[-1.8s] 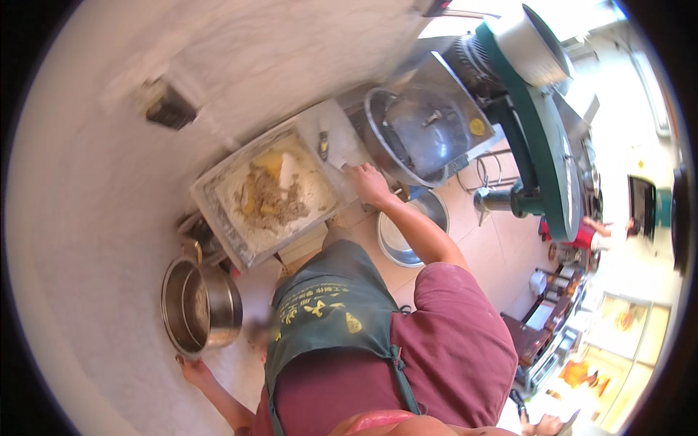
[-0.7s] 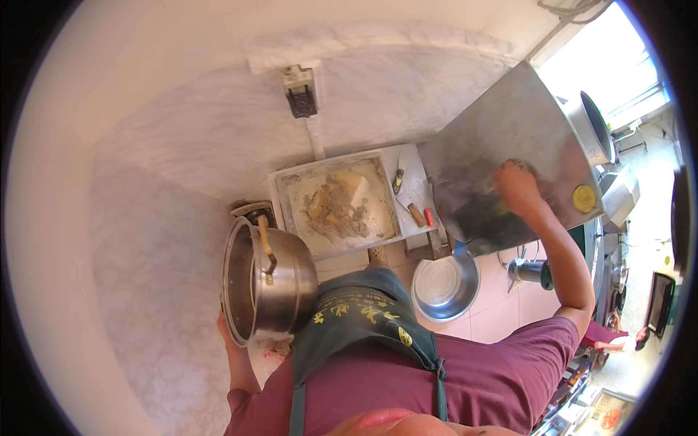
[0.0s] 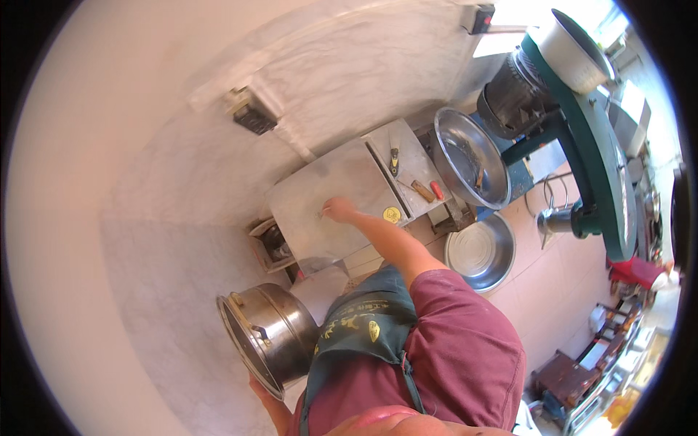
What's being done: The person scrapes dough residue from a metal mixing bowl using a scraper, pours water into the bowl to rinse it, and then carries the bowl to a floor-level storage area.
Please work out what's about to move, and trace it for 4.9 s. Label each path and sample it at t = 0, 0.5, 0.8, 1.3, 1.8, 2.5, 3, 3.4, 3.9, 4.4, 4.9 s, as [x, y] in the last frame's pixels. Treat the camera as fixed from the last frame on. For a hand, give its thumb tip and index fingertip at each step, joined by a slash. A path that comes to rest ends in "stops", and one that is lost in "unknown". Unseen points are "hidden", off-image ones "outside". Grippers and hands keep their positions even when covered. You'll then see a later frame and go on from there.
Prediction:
steel pot with two handles: [267, 336] [250, 330] [257, 322] [263, 319] [274, 312] [331, 294] [425, 303] [461, 355] [415, 394] [444, 391] [453, 385]
rice cooker inner pot with dark interior: [571, 52] [571, 52] [571, 52] [571, 52] [571, 52] [571, 52] [571, 52] [571, 52] [571, 52] [571, 52] [547, 24]
wooden-handled scraper: [421, 191] [421, 191] [415, 191] [399, 163] [399, 163] [399, 163] [399, 163] [399, 163] [399, 163] hidden hidden
left hand: [249, 368]/[252, 356] [230, 362]/[233, 350] [232, 353]/[235, 344] [243, 354]/[244, 340] [241, 347]/[243, 331] [263, 291]/[264, 275] [393, 257]/[398, 250] [374, 293]/[369, 289] [416, 263]/[416, 265] [565, 43]/[547, 54] [527, 18]/[523, 25]
right hand: [322, 213]/[323, 210] [325, 215]/[324, 207] [418, 199]/[424, 191] [413, 185]/[416, 181] [422, 204]/[428, 200] [407, 309]/[402, 295] [443, 352]/[441, 343] [445, 370]/[448, 364] [409, 404]/[412, 401] [430, 411]/[434, 407] [440, 408]/[445, 402]

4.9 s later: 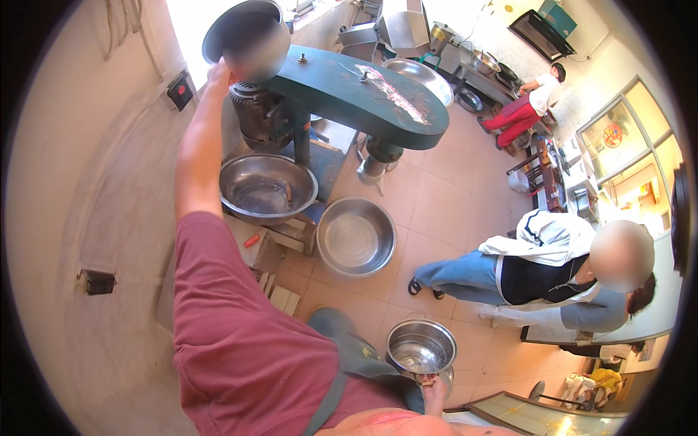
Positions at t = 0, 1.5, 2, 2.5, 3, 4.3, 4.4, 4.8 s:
steel pot with two handles: [421, 350] [449, 377] [468, 381] [469, 377] [483, 378] [560, 365] [561, 368] [562, 376]
rice cooker inner pot with dark interior: [246, 38] [451, 379] [466, 373] [473, 380] [490, 381] [563, 366] [564, 370] [564, 378]
left hand: [224, 54]/[228, 59] [437, 356]/[425, 349] [464, 348]/[460, 348] [475, 357]/[475, 356] [488, 361]/[486, 359] [569, 356]/[569, 354] [569, 363]/[568, 361] [565, 375]/[564, 374]
right hand: [429, 374]/[430, 366] [434, 417]/[442, 406] [449, 404]/[455, 399] [434, 410]/[428, 409] [385, 406]/[384, 411] [503, 403]/[502, 401] [502, 406]/[501, 404] [522, 380]/[521, 378]

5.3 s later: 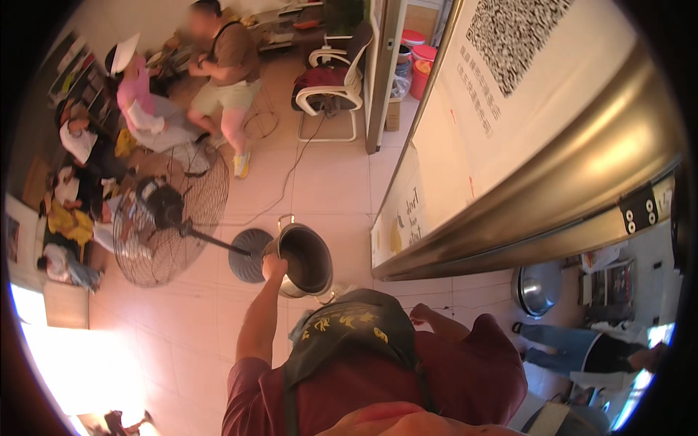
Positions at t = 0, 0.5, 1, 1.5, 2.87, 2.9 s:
steel pot with two handles: [299, 261] [286, 194] [343, 146] [409, 122] [395, 79] [395, 80]
rice cooker inner pot with dark interior: [303, 259] [293, 194] [349, 148] [414, 123] [394, 79] [394, 80]
left hand: [278, 261]/[275, 260] [281, 187]/[278, 186] [337, 138]/[335, 139] [407, 113]/[404, 115] [395, 79]/[389, 82] [395, 80]/[390, 83]
right hand: [407, 322]/[409, 321] [357, 276]/[357, 277] [339, 265]/[337, 268] [411, 176]/[409, 178] [403, 64]/[405, 67] [398, 65]/[400, 68]

